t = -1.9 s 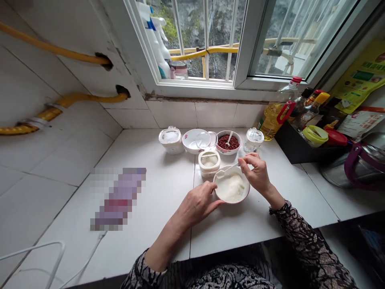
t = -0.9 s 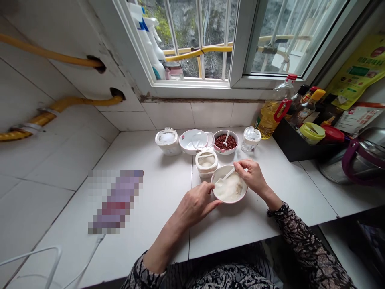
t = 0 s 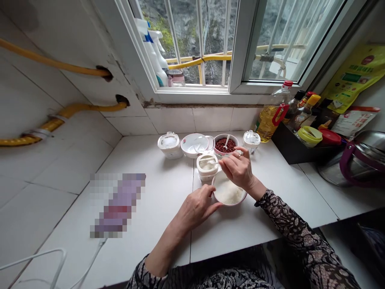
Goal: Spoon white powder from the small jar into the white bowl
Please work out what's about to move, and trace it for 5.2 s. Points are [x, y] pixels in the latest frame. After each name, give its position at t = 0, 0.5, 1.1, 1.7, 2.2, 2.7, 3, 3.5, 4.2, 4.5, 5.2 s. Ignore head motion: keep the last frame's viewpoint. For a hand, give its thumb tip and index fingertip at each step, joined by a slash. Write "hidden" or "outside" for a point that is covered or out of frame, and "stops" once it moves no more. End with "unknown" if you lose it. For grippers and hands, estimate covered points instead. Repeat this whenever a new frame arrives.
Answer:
small white plastic spoon: [214, 162] [226, 175] [224, 183] [229, 174] [217, 161] [227, 175] [226, 185] [225, 182] [226, 163] [216, 160] [228, 186]
right hand: [219, 158]/[223, 166] [231, 167]/[234, 176] [228, 170]/[233, 180] [236, 158]/[240, 172] [225, 156]/[226, 163] [232, 163]/[236, 174] [227, 173]/[232, 182] [230, 167]/[236, 178] [235, 148]/[238, 163] [224, 153]/[225, 161] [232, 177]/[238, 183]

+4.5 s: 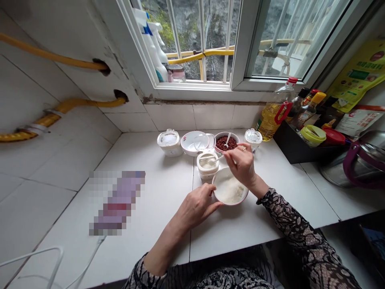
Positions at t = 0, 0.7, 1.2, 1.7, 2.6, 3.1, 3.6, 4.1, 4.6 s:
small white plastic spoon: [217, 159] [229, 186] [227, 181] [229, 178] [222, 159] [225, 179] [227, 182] [228, 178] [223, 156]
right hand: [225, 151]/[226, 160] [233, 176]/[238, 183] [233, 171]/[240, 181] [237, 165]/[246, 178] [232, 156]/[233, 165] [231, 171]/[236, 180] [232, 173]/[238, 183] [237, 166]/[243, 180] [231, 152]/[233, 163]

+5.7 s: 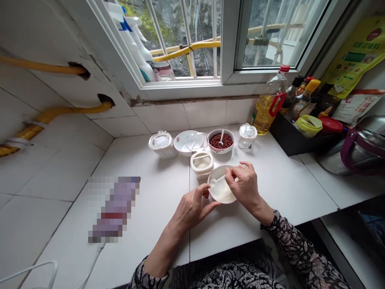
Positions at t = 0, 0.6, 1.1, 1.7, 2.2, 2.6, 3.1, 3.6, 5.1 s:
small white plastic spoon: [218, 179] [220, 178] [221, 180] [225, 175] [217, 153] [212, 164] [222, 159] [221, 176] [223, 175]
left hand: [218, 203]/[212, 188] [217, 199]/[214, 195] [215, 196]/[213, 192] [215, 195]/[210, 194] [215, 194]/[210, 193] [216, 195]/[211, 192] [214, 194]/[211, 187] [215, 196]/[211, 186] [218, 199]/[212, 185]
right hand: [228, 169]/[229, 181] [221, 168]/[226, 174] [224, 167]/[229, 176] [231, 158]/[237, 171] [227, 144]/[229, 158] [222, 162]/[223, 166] [234, 154]/[236, 163] [225, 167]/[230, 174] [226, 159]/[235, 170]

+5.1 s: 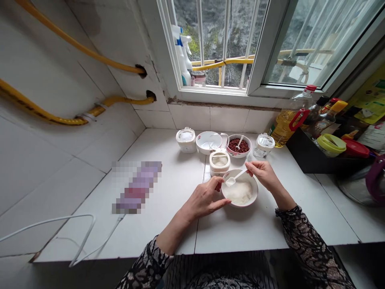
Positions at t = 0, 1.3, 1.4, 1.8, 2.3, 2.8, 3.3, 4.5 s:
small white plastic spoon: [237, 177] [240, 180] [240, 181] [238, 183] [235, 188] [239, 173] [230, 161] [236, 183]
right hand: [243, 162]/[249, 175] [246, 166]/[250, 175] [245, 167]/[250, 177] [242, 167]/[250, 179] [239, 171]/[249, 182] [246, 159]/[249, 171] [240, 158]/[240, 165] [240, 167]/[249, 179]

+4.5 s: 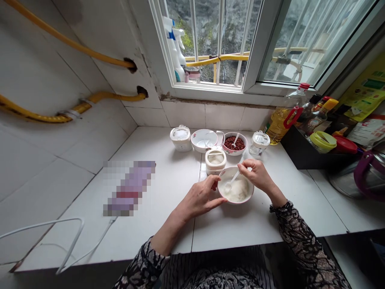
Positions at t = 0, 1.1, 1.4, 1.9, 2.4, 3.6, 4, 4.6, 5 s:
small white plastic spoon: [232, 181] [230, 154] [230, 157] [229, 185] [230, 182] [225, 160] [232, 167] [231, 179] [230, 179]
right hand: [236, 165]/[245, 176] [241, 152]/[240, 162] [242, 156]/[241, 164] [233, 171]/[241, 181] [234, 169]/[243, 179] [233, 162]/[235, 169] [244, 162]/[246, 170] [237, 171]/[244, 179] [237, 169]/[244, 179]

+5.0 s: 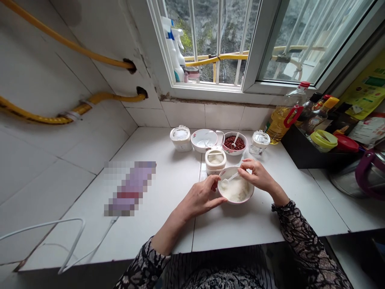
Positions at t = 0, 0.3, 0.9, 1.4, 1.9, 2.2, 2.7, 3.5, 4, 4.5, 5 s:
small white plastic spoon: [230, 178] [229, 180] [232, 175] [226, 160] [232, 174] [229, 179] [232, 175] [232, 175] [234, 165] [227, 158] [234, 169]
right hand: [237, 169]/[245, 179] [235, 171]/[243, 180] [240, 163]/[247, 174] [236, 160]/[236, 166] [240, 166]/[245, 175] [234, 170]/[242, 180] [239, 164]/[243, 175] [239, 162]/[244, 174] [243, 155]/[248, 168] [237, 159]/[237, 165] [244, 160]/[247, 171]

